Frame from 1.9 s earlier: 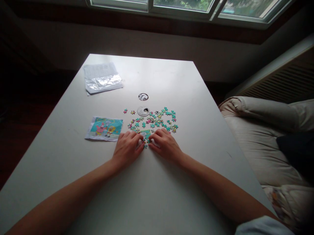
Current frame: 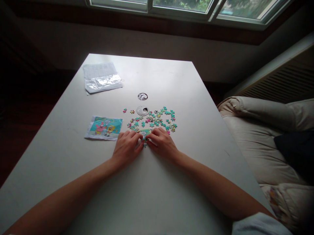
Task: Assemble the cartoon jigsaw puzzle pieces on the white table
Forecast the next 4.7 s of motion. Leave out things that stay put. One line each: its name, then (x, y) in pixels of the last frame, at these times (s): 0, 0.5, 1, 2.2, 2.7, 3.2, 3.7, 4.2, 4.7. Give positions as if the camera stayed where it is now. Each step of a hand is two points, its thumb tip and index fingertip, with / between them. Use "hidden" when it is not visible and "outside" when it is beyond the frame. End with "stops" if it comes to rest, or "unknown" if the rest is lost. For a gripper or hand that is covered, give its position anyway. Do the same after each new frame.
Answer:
left hand: (142, 142)/(142, 140) (142, 142)/(142, 140) (142, 142)/(142, 140) (143, 142)/(142, 140) (143, 146)/(146, 142) (139, 133)/(139, 129) (137, 133)/(137, 128) (136, 132)/(136, 127) (136, 132)/(139, 126)
right hand: (148, 140)/(146, 140) (148, 141)/(146, 139) (149, 143)/(146, 142) (151, 143)/(149, 142) (151, 143)/(149, 143) (153, 138)/(150, 139) stops

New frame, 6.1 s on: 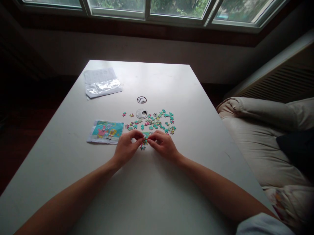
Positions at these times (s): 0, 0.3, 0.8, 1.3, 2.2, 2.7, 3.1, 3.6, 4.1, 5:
left hand: (145, 139)/(144, 138) (144, 141)/(145, 140) (144, 147)/(147, 145) (143, 147)/(147, 145) (142, 144)/(146, 140) stops

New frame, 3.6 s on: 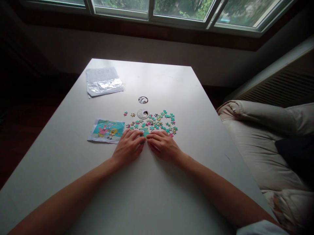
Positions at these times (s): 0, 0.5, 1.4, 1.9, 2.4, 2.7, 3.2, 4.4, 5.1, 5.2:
yellow and green jigsaw piece: (147, 138) (147, 138) (147, 139) (149, 142) (149, 143) (150, 145) hidden hidden hidden hidden
left hand: (142, 144)/(147, 141) (142, 144)/(147, 141) (142, 143)/(147, 141) (142, 143)/(145, 137) (143, 145)/(144, 134) (144, 147)/(145, 136) (143, 141)/(142, 134) (144, 143)/(143, 134) (143, 141)/(141, 133) (143, 141)/(141, 132)
right hand: (150, 145)/(146, 143) (151, 145)/(146, 141) (153, 145)/(148, 141) (152, 145)/(148, 141) (152, 141)/(150, 135) (152, 141)/(150, 134) (150, 143)/(150, 143) (151, 143)/(154, 146) stops

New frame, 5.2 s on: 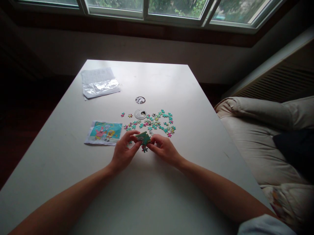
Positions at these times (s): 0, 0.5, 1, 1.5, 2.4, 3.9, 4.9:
yellow and green jigsaw piece: hidden (146, 146) (149, 145) (146, 140) stops
yellow patterned jigsaw piece: hidden (156, 119) (156, 119) (156, 119) (156, 119) (155, 120) (149, 135)
left hand: (141, 142)/(139, 133) (138, 140)/(139, 129) (139, 147)/(148, 146) (141, 147)/(148, 144) (141, 144)/(143, 141) stops
right hand: (147, 144)/(151, 147) (165, 133)/(163, 134) (174, 133)/(170, 132) (173, 133)/(171, 134) (158, 119)/(154, 118) (156, 122)/(153, 120) (149, 137)/(150, 137)

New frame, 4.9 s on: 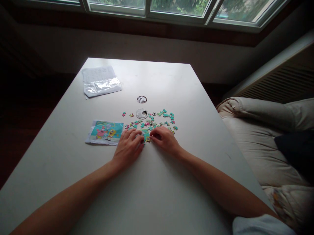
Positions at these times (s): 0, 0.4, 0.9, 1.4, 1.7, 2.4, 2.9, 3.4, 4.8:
left hand: (142, 144)/(145, 140) (142, 144)/(145, 141) (142, 144)/(145, 140) (142, 144)/(145, 141) (142, 144)/(145, 140) (142, 144)/(145, 140) (144, 148)/(147, 145) (133, 133)/(135, 125) (125, 129)/(125, 126)
right hand: (151, 137)/(151, 137) (154, 136)/(152, 137) (154, 141)/(151, 141) stops

